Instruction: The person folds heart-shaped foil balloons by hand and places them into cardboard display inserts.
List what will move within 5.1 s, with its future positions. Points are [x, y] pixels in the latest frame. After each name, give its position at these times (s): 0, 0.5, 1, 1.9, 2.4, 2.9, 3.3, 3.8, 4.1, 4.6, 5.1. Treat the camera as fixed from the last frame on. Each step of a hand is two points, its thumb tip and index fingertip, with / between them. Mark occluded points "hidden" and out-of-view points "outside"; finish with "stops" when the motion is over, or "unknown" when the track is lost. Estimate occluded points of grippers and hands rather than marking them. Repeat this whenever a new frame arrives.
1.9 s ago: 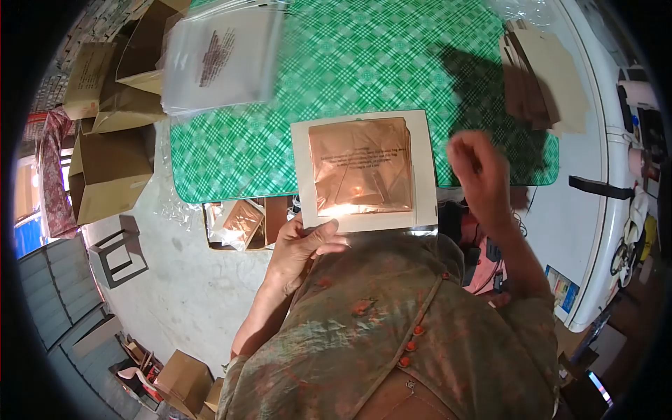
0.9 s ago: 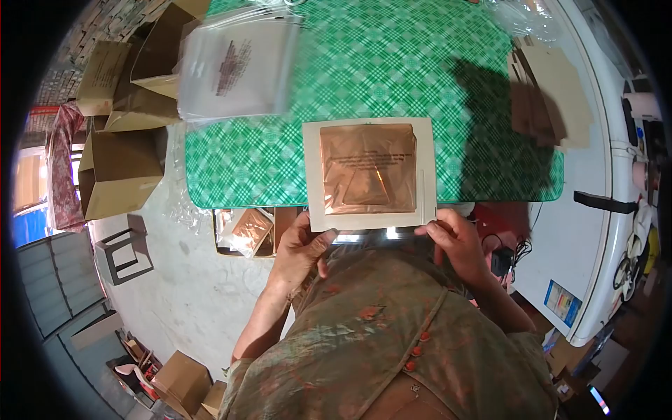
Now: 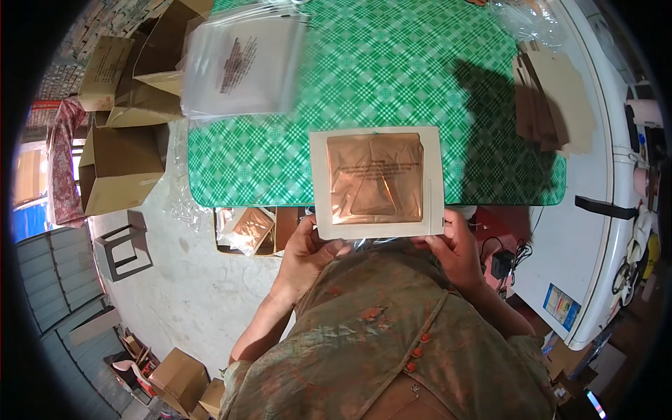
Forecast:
bagged copper foil balloon in cardboard insert: [377, 182] [374, 183] [375, 183] [380, 139] [395, 133] [405, 131] [402, 137] [399, 141] [398, 143] [420, 152] [400, 146]
left hand: [339, 244]/[335, 220] [336, 240]/[330, 221] [334, 238]/[329, 220] [331, 209]/[295, 176] [414, 177]/[427, 135] [417, 176]/[428, 135] [418, 175]/[430, 136] [418, 176]/[430, 136] [411, 176]/[428, 138] [366, 220]/[368, 179] [345, 211]/[355, 190]
right hand: [429, 237]/[429, 213] [425, 240]/[432, 209] [424, 239]/[430, 213] [439, 197]/[446, 174] [444, 220]/[437, 198] [454, 227]/[452, 216] [449, 210]/[449, 202] [421, 258]/[425, 255] [440, 289]/[437, 288] [466, 220]/[450, 197] [437, 211]/[429, 189]

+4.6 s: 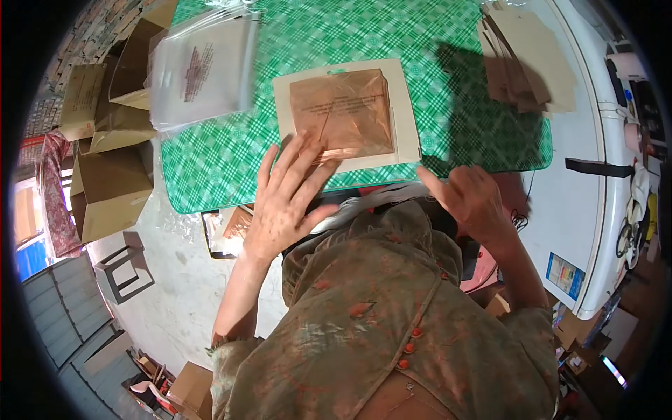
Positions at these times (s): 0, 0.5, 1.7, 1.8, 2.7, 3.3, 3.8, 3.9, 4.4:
bagged copper foil balloon in cardboard insert: [345, 117] [337, 117] [331, 134] [327, 131] [268, 128] [173, 264] [208, 239] [210, 232] [210, 232]
left hand: [336, 206]/[331, 162] [316, 199]/[321, 176] [307, 194]/[308, 183] [307, 189]/[307, 180] [285, 208]/[279, 188] [263, 240]/[271, 239] [254, 254]/[252, 258] [247, 246]/[246, 245] [117, 164]/[113, 157]
right hand: [445, 193]/[422, 169] [412, 187]/[398, 164] [415, 178]/[420, 177] [412, 174]/[419, 174] [408, 158]/[406, 144] [386, 160]/[387, 151] [390, 162]/[390, 156] [398, 196]/[396, 184] [454, 150]/[450, 135]

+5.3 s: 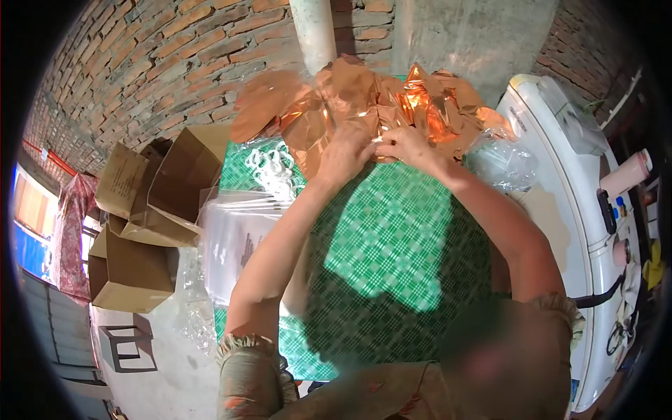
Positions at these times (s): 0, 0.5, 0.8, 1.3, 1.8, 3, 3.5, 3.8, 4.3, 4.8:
copper foil letter A balloon: [357, 105] [357, 99] [371, 85] [370, 177] [350, 291] [347, 282] stops
long copper foil balloon: [299, 121] [299, 121] [299, 121] [299, 121] [299, 121] [304, 126] [312, 126] [309, 127] [314, 130] [316, 126]
left hand: [369, 142]/[368, 131] [350, 111]/[348, 108] [353, 65]/[355, 63] [347, 271]/[351, 257] [372, 371]/[366, 351] [320, 177]/[315, 153] [314, 146]/[313, 141] [311, 139]/[312, 141] [306, 137]/[312, 146] [314, 143]/[318, 146]
right hand: [377, 151]/[384, 149] [379, 148]/[377, 138] [372, 144]/[373, 128] [366, 122]/[366, 108] [415, 158]/[415, 156] [337, 162]/[342, 156] [331, 139]/[335, 129] [330, 164]/[332, 159] [359, 174]/[349, 170] [345, 148]/[348, 145]

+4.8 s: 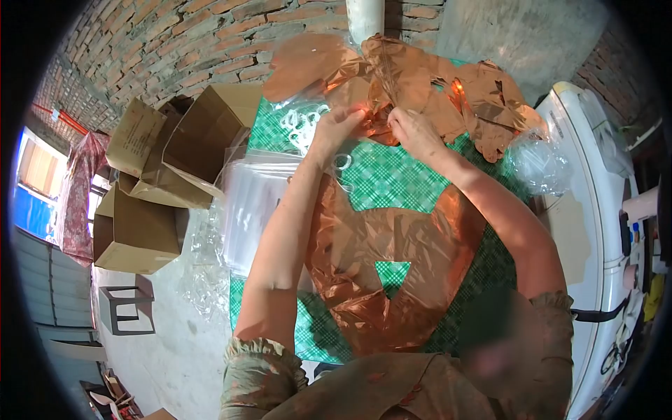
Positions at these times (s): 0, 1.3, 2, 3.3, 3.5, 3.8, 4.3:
long copper foil balloon: [359, 94] [350, 87] [349, 80] outside [277, 9] [244, 31] [140, 178]
left hand: [361, 111]/[363, 115] [355, 105]/[356, 107] [359, 104]/[363, 111] outside unknown
right hand: [393, 120]/[395, 118] [369, 107]/[379, 106] [365, 124]/[369, 110] [336, 90]/[346, 76] [338, 80]/[345, 62] [347, 89]/[351, 70] [338, 71]/[350, 52]

